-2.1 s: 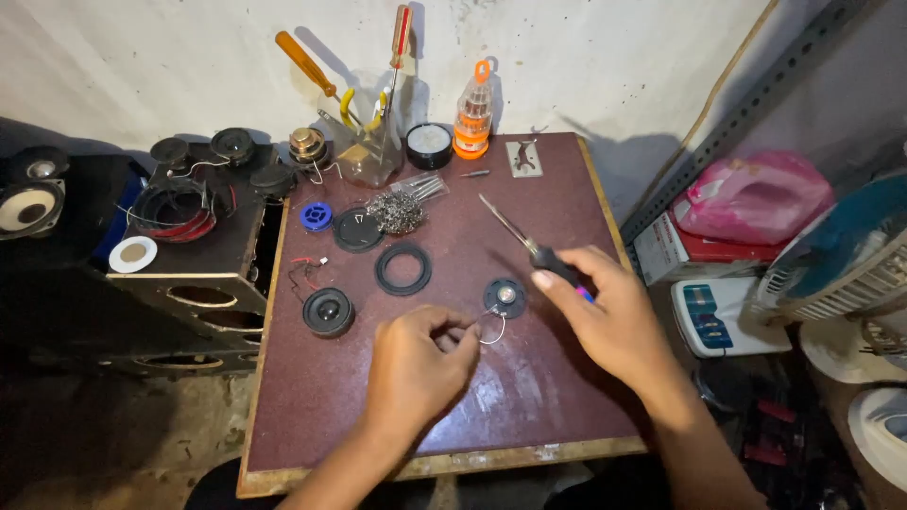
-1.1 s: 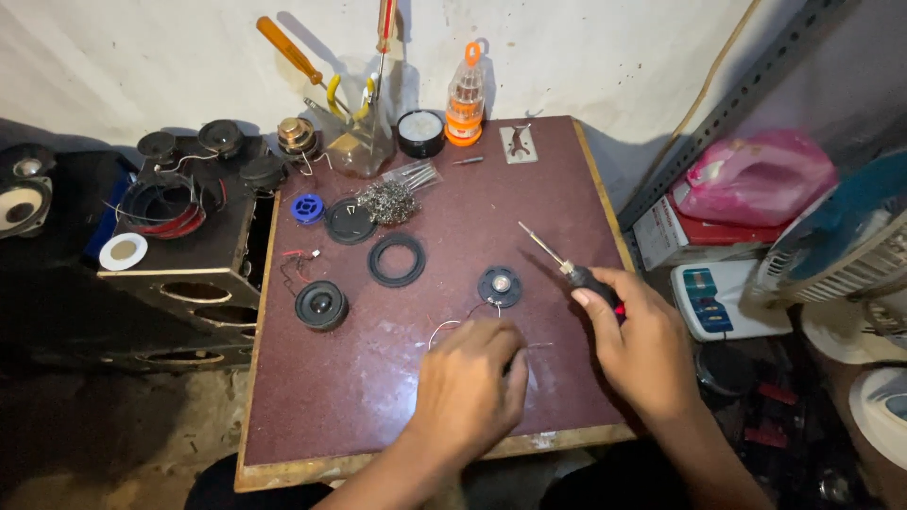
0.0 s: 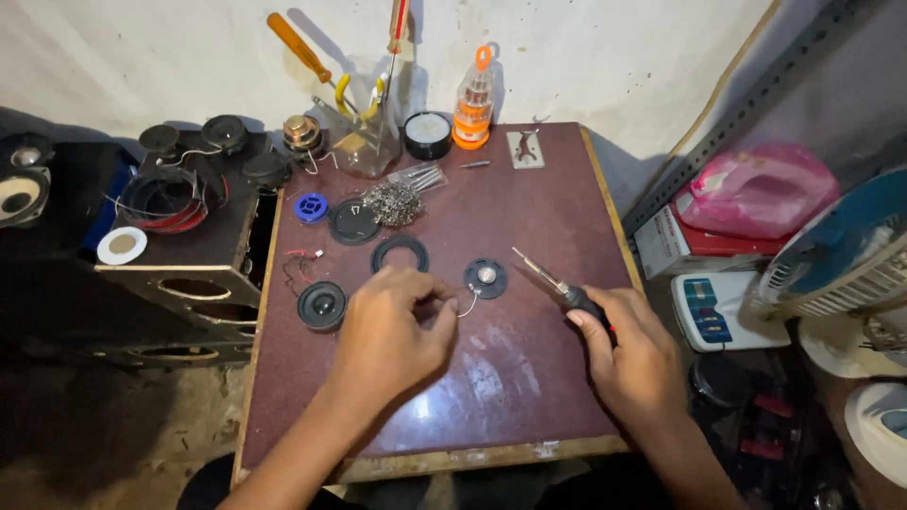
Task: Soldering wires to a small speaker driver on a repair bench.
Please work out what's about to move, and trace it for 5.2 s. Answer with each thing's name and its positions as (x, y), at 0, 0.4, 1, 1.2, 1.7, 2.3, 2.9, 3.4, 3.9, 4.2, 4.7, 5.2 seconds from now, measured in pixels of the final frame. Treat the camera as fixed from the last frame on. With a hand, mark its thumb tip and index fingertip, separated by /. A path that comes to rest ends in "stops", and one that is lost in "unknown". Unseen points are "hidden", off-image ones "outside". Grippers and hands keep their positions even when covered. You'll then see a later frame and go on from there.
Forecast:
blue and black soldering iron: (577, 297) (565, 309) (550, 315) (548, 315) (542, 318) stops
left hand: (449, 303)/(450, 311) (444, 311)/(433, 332) (450, 312)/(442, 330) (452, 314)/(446, 329) stops
right hand: (580, 314)/(584, 293) (567, 324)/(573, 302) (552, 330)/(561, 303) (549, 328)/(560, 303) (545, 331)/(553, 305) (542, 331)/(551, 306) (547, 332)/(558, 314) stops

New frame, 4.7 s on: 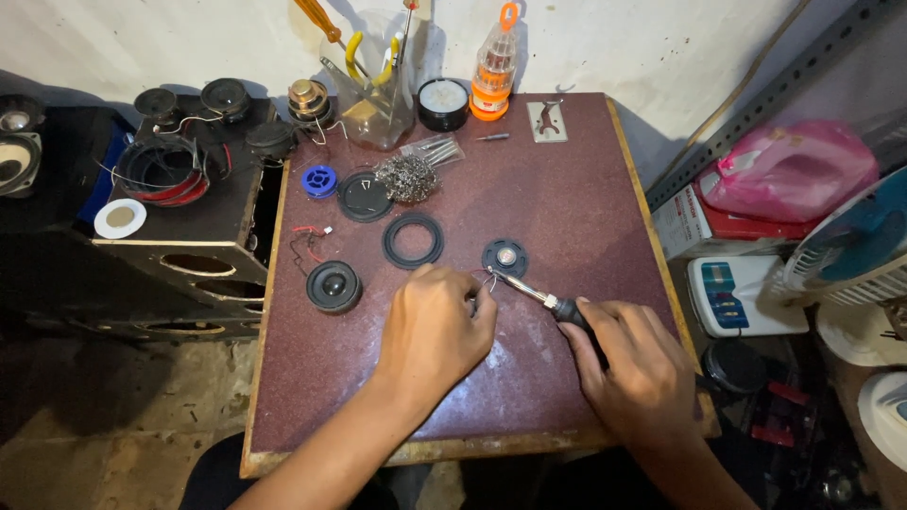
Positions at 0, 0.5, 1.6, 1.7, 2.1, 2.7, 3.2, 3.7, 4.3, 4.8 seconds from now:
left hand: (478, 294)/(468, 315) (478, 294)/(466, 319) (482, 296)/(468, 317) (482, 295)/(468, 317) (483, 294)/(469, 316) (482, 295)/(470, 314) (483, 294)/(469, 315) (479, 298)/(470, 315) (476, 294)/(464, 316) (448, 282)/(445, 301)
right hand: (566, 319)/(581, 304) (566, 319)/(581, 304) (566, 318)/(579, 302) (566, 319)/(579, 304) (569, 317)/(581, 302) (568, 319)/(581, 302) (566, 317)/(580, 302) (567, 315)/(582, 301) (569, 318)/(583, 302) (584, 313)/(596, 298)

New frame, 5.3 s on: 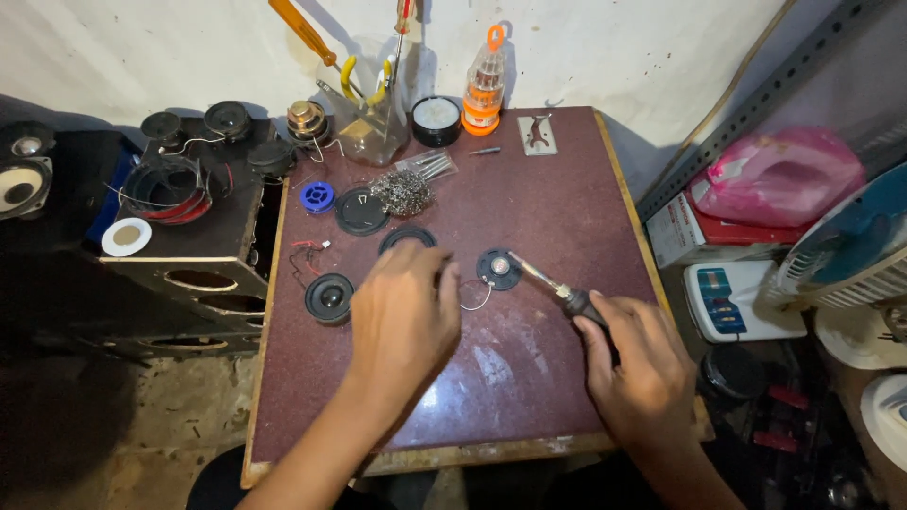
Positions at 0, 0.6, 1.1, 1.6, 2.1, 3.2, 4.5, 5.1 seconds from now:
blue and black soldering iron: (575, 302) (627, 283) (630, 283) (627, 283) (626, 284) (616, 277) (599, 239) (603, 239)
small flat speaker driver with red and white wires: (497, 268) (502, 277) (502, 279) (500, 278) (501, 278) (502, 283) (524, 267) (525, 268)
left hand: (450, 270)/(446, 268) (481, 276)/(510, 253) (484, 298)/(511, 262) (508, 288)/(511, 247) (520, 300)/(514, 253) (488, 305)/(517, 251) (521, 300)/(499, 161) (524, 302)/(493, 153)
right hand: (583, 316)/(593, 295) (633, 298)/(643, 275) (638, 297)/(644, 275) (633, 296)/(641, 276) (632, 298)/(639, 277) (626, 294)/(631, 269) (562, 280)/(576, 268) (564, 285)/(575, 267)

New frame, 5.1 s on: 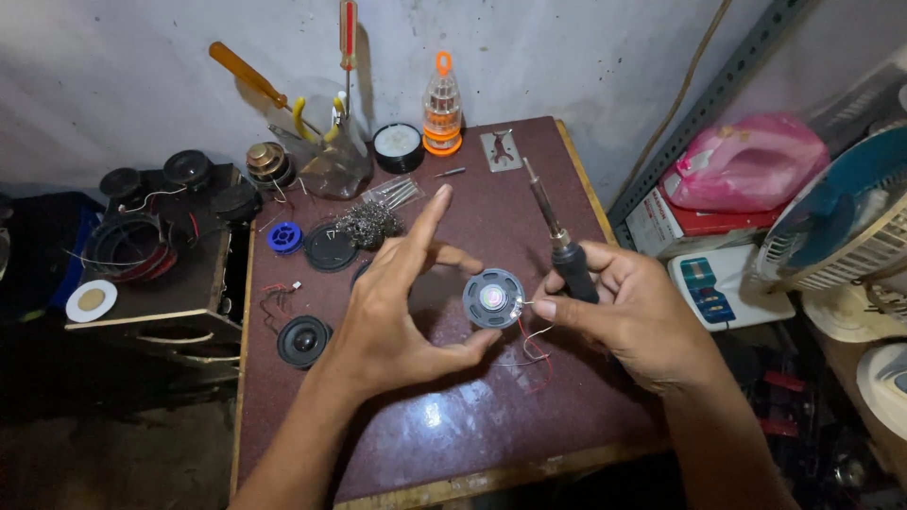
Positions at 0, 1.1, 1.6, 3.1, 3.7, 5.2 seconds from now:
blue and black soldering iron: (568, 258) (554, 261) (561, 262) (576, 258) (584, 249) (526, 216)
small flat speaker driver with red and white wires: (492, 297) (498, 303) (493, 295) (476, 289) (469, 291) hidden
left hand: (494, 333)/(441, 191) (497, 331)/(453, 208) (494, 324)/(439, 201) (475, 323)/(453, 197) (468, 320)/(467, 220) (537, 228)/(520, 221)
right hand: (535, 308)/(544, 288) (522, 311)/(534, 287) (530, 307)/(537, 286) (560, 287)/(564, 280) (579, 270)/(590, 246) (575, 268)/(560, 288)

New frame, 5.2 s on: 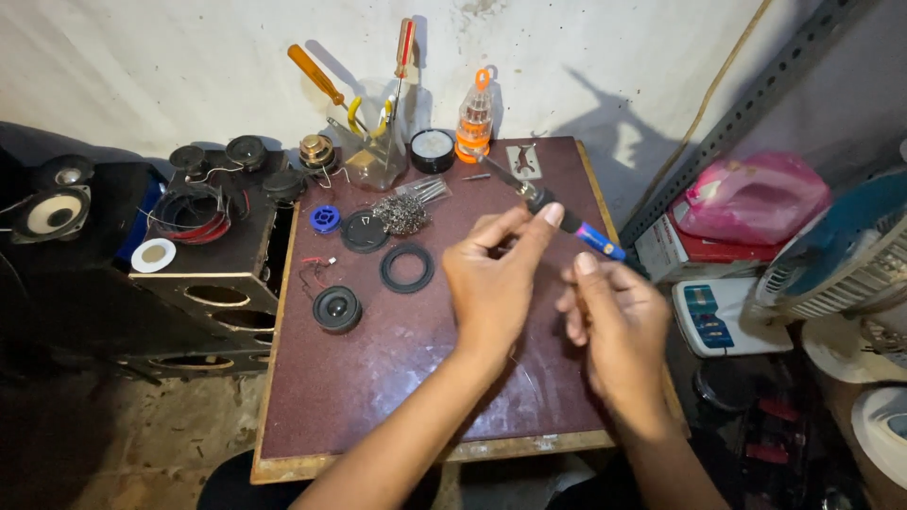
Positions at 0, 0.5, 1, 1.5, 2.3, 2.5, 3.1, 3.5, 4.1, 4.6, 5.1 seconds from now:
blue and black soldering iron: (546, 207) (646, 237) (643, 235) (646, 235) (638, 236) (638, 237) (616, 246) (603, 251) (578, 240) (595, 232) (567, 228)
short piece of solder wire: hidden hidden hidden hidden hidden hidden (459, 274) (469, 291) (473, 291) (493, 289) (516, 286)
left hand: (555, 217)/(540, 212) (546, 323)/(552, 303) (502, 342)/(495, 342) (522, 361)/(516, 363) (562, 445)/(574, 441) (537, 387)/(558, 390) (457, 280)/(461, 277) (466, 298)/(467, 293) (465, 290)/(472, 289) (460, 290)/(458, 290) (512, 295)/(512, 289)
right hand: (583, 256)/(569, 275) (680, 230)/(642, 253) (682, 225)/(650, 252) (685, 229)/(659, 251) (680, 229)/(662, 250) (676, 229)/(648, 251) (645, 232)/(622, 255) (631, 233)/(614, 254) (598, 213)/(582, 230) (626, 216)/(604, 230) (573, 265)/(589, 227)

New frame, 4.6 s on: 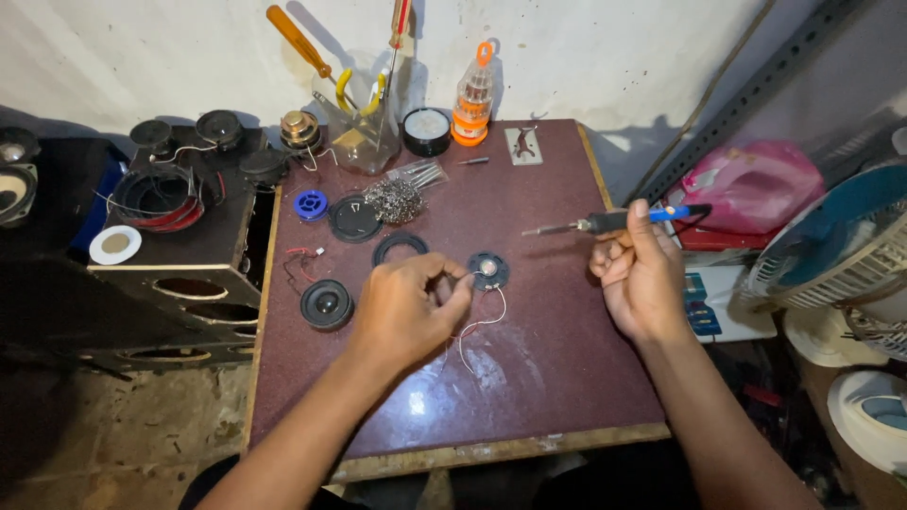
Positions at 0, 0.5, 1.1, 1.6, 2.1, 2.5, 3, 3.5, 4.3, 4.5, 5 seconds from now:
blue and black soldering iron: (604, 222) (582, 219) (570, 239) (560, 228) (589, 221) (574, 226) (571, 230) (566, 234) (550, 229) stops
short piece of solder wire: (501, 284) (528, 283) (551, 285) (509, 283) (482, 287) stops
left hand: (464, 285)/(461, 284) (524, 292)/(524, 286) (543, 292)/(549, 291) (498, 289)/(501, 286) (468, 291)/(471, 285) stops
right hand: (638, 206)/(613, 221) (589, 260)/(606, 218) (566, 273)/(585, 238) (572, 255)/(577, 222) (622, 198)/(595, 212) (594, 195)/(585, 215) (588, 197)/(582, 215) (581, 202)/(577, 221) (555, 196)/(556, 214) stops

